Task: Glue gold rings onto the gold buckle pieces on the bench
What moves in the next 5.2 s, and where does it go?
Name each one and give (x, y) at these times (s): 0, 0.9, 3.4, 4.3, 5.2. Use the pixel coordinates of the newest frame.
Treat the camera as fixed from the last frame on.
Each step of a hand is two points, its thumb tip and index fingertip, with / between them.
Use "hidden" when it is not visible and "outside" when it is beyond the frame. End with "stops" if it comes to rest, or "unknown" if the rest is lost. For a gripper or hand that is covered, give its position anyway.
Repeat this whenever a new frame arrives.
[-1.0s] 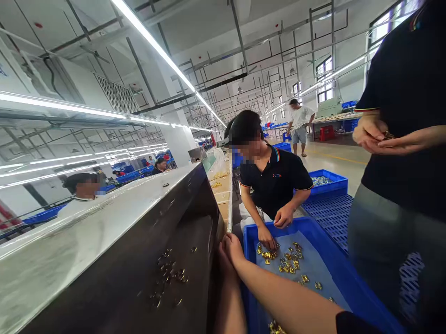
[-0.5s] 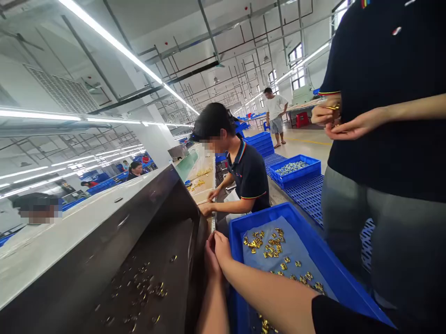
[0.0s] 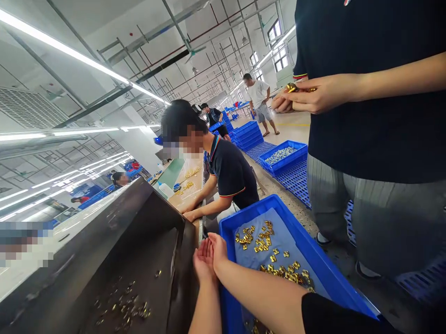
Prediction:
left hand: (196, 243)/(203, 240) (205, 241)/(211, 237) (213, 312)/(222, 313) unknown
right hand: (214, 235)/(210, 234) (228, 229)/(220, 230) (238, 298)/(226, 301) unknown

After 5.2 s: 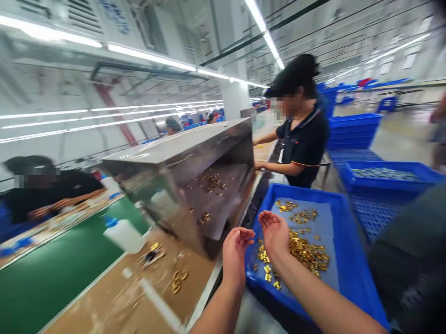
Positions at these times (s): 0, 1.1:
left hand: (241, 231)/(247, 233) (263, 210)/(265, 207)
right hand: (275, 217)/(268, 215) (287, 212)/(282, 207)

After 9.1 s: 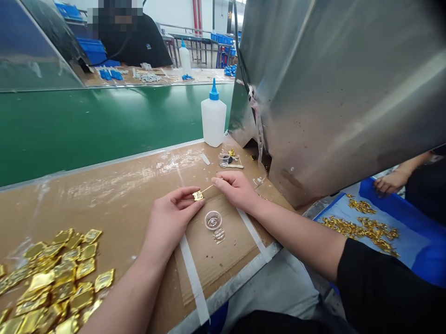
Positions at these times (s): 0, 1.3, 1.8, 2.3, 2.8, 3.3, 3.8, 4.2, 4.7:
square gold buckle piece: (198, 196) (198, 196) (199, 196) (199, 196) (200, 197) (199, 196) (197, 195) (195, 193) (191, 189)
thin glue applicator stick: (208, 188) (207, 192) (207, 190) (210, 217) (207, 191) (211, 200) (215, 216) stops
small gold ring: hidden hidden hidden hidden hidden hidden (260, 207) (255, 208) (246, 205)
left hand: (207, 199)/(200, 190) (207, 200)/(200, 191) (208, 200)/(201, 191) (208, 201)/(199, 193) (209, 201)/(200, 194) (209, 200)/(199, 192) (206, 198)/(197, 191) (204, 197)/(196, 188) (201, 193)/(190, 181)
right hand: (212, 180)/(229, 189) (210, 184)/(226, 192) (210, 185)/(226, 192) (214, 213)/(229, 211) (211, 184)/(228, 193) (214, 194)/(233, 199) (257, 192)/(260, 200) (256, 212)/(254, 208) (245, 210)/(247, 204)

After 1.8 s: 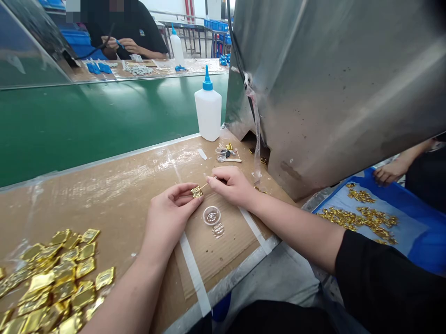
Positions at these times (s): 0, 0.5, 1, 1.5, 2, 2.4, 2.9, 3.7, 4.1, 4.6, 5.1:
square gold buckle piece: (197, 192) (197, 193) (198, 193) (197, 192) (195, 192) (193, 189) (187, 186) (184, 182) (183, 183) (189, 187) (193, 197)
thin glue applicator stick: (204, 186) (209, 213) (205, 187) (209, 195) (214, 212) stops
small gold ring: hidden hidden hidden hidden (259, 201) (254, 202) (244, 200) (210, 194) (199, 181) (188, 183) (194, 194)
left hand: (206, 196)/(198, 187) (206, 196)/(196, 189) (207, 197)/(198, 190) (207, 196)/(197, 188) (204, 194)/(195, 187) (202, 193)/(193, 184) (198, 189)/(187, 178) (191, 186)/(181, 173) (190, 187)/(182, 174) (193, 189)/(195, 179) (194, 196)/(200, 188)
right hand: (207, 180)/(224, 187) (212, 209)/(228, 206) (209, 180)/(226, 188) (211, 189)/(231, 194) (256, 186)/(259, 194) (256, 206)/(254, 202) (243, 206)/(245, 199) (211, 196)/(209, 187) (201, 179)/(195, 175) (192, 181)/(185, 183) (196, 190)/(192, 196)

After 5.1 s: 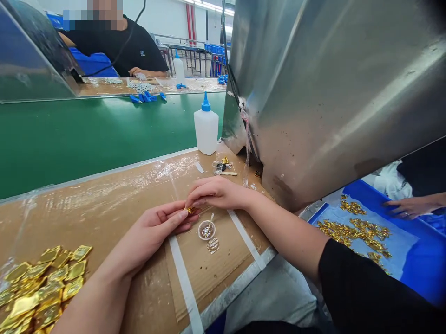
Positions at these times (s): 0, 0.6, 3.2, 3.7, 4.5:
square gold buckle piece: (189, 211) (183, 199) hidden hidden (181, 199)
small gold ring: (190, 209) (186, 198) hidden hidden (187, 192)
left hand: (190, 211)/(196, 202) (188, 199)/(187, 196) unknown
right hand: (192, 204)/(188, 210) (186, 200)/(183, 200) (388, 250)/(372, 245) unknown

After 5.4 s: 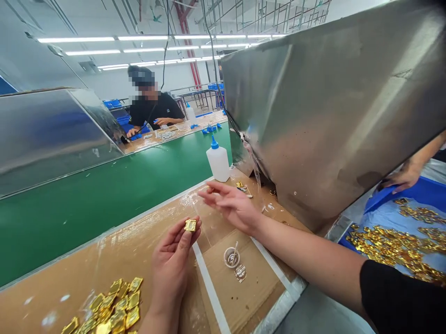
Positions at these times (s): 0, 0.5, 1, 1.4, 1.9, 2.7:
square gold buckle piece: (190, 225) (196, 228) (196, 229) (199, 228) stops
small gold ring: (212, 202) (214, 192) (208, 210) (200, 227) (201, 229) (201, 231)
left hand: (190, 229)/(187, 218) (193, 230)/(192, 221) (192, 230)/(195, 220) (196, 231)/(198, 220) (199, 232)/(200, 220) (201, 232)/(200, 222)
right hand: (212, 204)/(206, 186) (216, 191)/(210, 188) (211, 208)/(208, 202) (205, 227)/(216, 222) (206, 227)/(217, 231) (209, 229)/(218, 233)

